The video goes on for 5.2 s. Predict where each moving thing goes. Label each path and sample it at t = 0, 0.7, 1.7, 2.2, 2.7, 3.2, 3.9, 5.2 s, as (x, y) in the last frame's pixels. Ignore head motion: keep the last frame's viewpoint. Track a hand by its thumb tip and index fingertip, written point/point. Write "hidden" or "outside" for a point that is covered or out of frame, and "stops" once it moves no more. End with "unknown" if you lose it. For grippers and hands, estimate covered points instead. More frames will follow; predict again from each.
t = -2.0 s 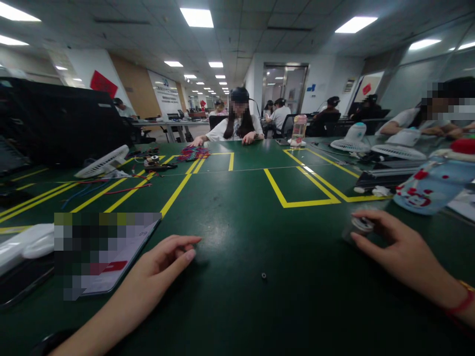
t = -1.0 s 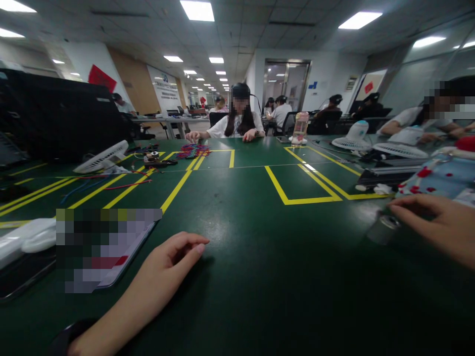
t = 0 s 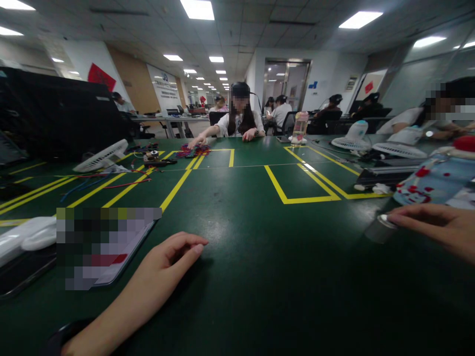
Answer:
small silver cylindrical motor: (381, 228) (379, 227) (265, 256) (283, 253) (348, 225) (381, 228) (381, 228) (268, 256)
tiny metal pinion gear: hidden hidden (266, 245) (261, 261) (261, 269) (261, 269) (387, 215) hidden
left hand: (205, 246)/(208, 245) (205, 246)/(208, 246) (265, 243)/(271, 247) (255, 256)/(261, 259) (208, 241)/(213, 235) (194, 241)/(197, 237) (196, 243)/(200, 240) (202, 246)/(206, 245)

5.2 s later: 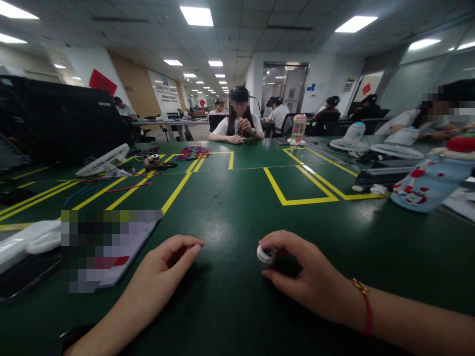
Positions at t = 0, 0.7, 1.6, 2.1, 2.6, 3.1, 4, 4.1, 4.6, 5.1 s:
small silver cylindrical motor: (266, 256) (271, 256) (385, 220) (385, 220) (385, 220) (385, 220) (261, 255) (261, 255) (268, 255) (290, 239)
tiny metal pinion gear: hidden (254, 254) (260, 268) hidden hidden hidden hidden (262, 249) (254, 242) (258, 268)
left hand: (202, 247)/(206, 246) (252, 254)/(258, 254) (201, 247)/(204, 246) (203, 248)/(206, 252) (205, 250)/(209, 254) (206, 251)/(209, 256) (218, 252)/(224, 252) (231, 251)/(239, 248) (253, 244)/(257, 245) (240, 257)/(247, 250)
right hand: (272, 274)/(263, 248) (276, 275)/(264, 244) (364, 226)/(377, 200) (307, 228)/(300, 226) (391, 207)/(392, 209) (392, 208)/(396, 211) (264, 275)/(250, 237) (265, 282)/(258, 229) (271, 275)/(263, 237) (294, 253)/(290, 222)

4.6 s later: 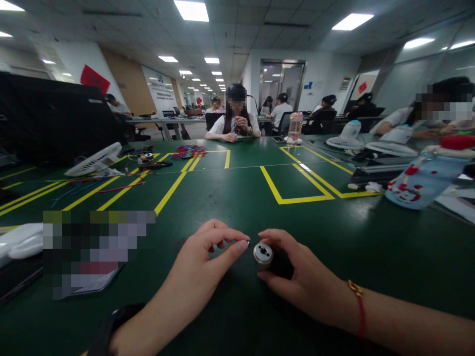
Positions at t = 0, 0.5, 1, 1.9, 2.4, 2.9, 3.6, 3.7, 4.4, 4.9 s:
small silver cylindrical motor: (263, 256) (285, 239) (382, 220) (382, 220) (382, 220) (383, 220) (256, 255) (255, 255) (257, 255) (275, 243)
tiny metal pinion gear: (249, 242) (253, 269) (253, 269) hidden hidden hidden (255, 249) (255, 249) (253, 235) (252, 266)
left hand: (247, 245)/(252, 246) (234, 258)/(242, 250) (198, 247)/(205, 246) (197, 252)/(205, 256) (197, 252)/(205, 256) (198, 251)/(206, 255) (211, 256)/(220, 254) (224, 255)/(233, 247) (248, 237)/(253, 240) (246, 263)/(253, 255)
right hand: (266, 276)/(258, 237) (289, 253)/(285, 222) (361, 228)/(376, 200) (394, 204)/(398, 209) (395, 210)/(396, 205) (388, 216)/(389, 207) (257, 277)/(249, 233) (259, 280)/(256, 226) (260, 276)/(254, 239) (278, 252)/(275, 222)

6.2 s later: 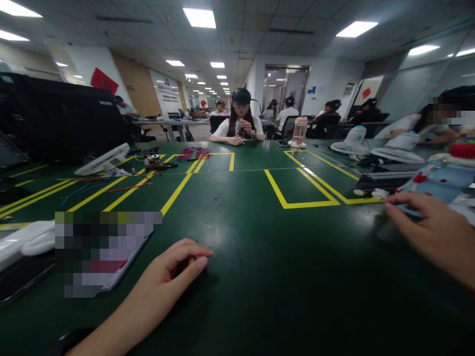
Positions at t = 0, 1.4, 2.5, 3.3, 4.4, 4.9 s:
small silver cylindrical motor: (389, 225) (386, 222) (274, 260) (397, 229) stops
tiny metal pinion gear: hidden hidden (256, 252) (260, 273) hidden hidden
left hand: (206, 257)/(212, 258) (207, 256)/(213, 261) (255, 249)/(260, 256) (203, 245)/(207, 247) (208, 247)/(211, 255) (208, 249)/(211, 258)
right hand: (383, 210)/(382, 207) (386, 224)/(387, 214) (277, 277)/(271, 252) (391, 233)/(404, 214) unknown

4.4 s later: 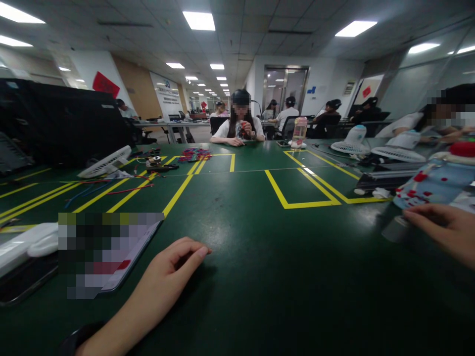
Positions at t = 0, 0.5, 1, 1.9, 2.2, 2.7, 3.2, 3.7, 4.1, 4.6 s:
small silver cylindrical motor: (396, 228) (396, 228) (396, 225) (269, 260) (276, 260) (375, 224) (398, 226) stops
left hand: (209, 247)/(213, 255) (210, 249)/(213, 258) (211, 247)/(215, 257) (265, 250)/(274, 252) (255, 262)/(261, 265) (214, 251)/(220, 251) (207, 246)/(211, 250) (208, 246)/(211, 253) (207, 246)/(210, 252) (204, 248)/(208, 253)

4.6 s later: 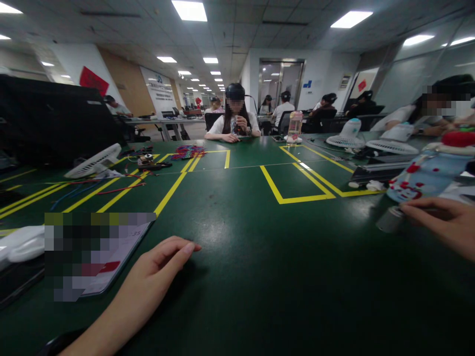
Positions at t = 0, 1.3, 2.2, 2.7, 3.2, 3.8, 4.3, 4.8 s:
small silver cylindrical motor: (390, 220) (262, 257) (372, 216) (383, 220) (383, 220) (383, 220) (303, 242) (258, 258)
tiny metal pinion gear: (256, 269) (256, 269) (256, 269) (256, 269) hidden hidden hidden (258, 250)
left hand: (195, 247)/(200, 252) (256, 246)/(264, 246) (204, 246)/(210, 245) (204, 249)/(207, 250) (207, 253)/(209, 257) (206, 253)/(207, 260) (208, 253)/(209, 261) (250, 254)/(259, 247)
right hand: (404, 211)/(410, 209) (263, 282)/(262, 239) (365, 224)/(369, 204) (266, 275)/(258, 257) (394, 208)/(395, 206) (397, 214)/(392, 202) (315, 253)/(307, 226) (262, 284)/(260, 233)

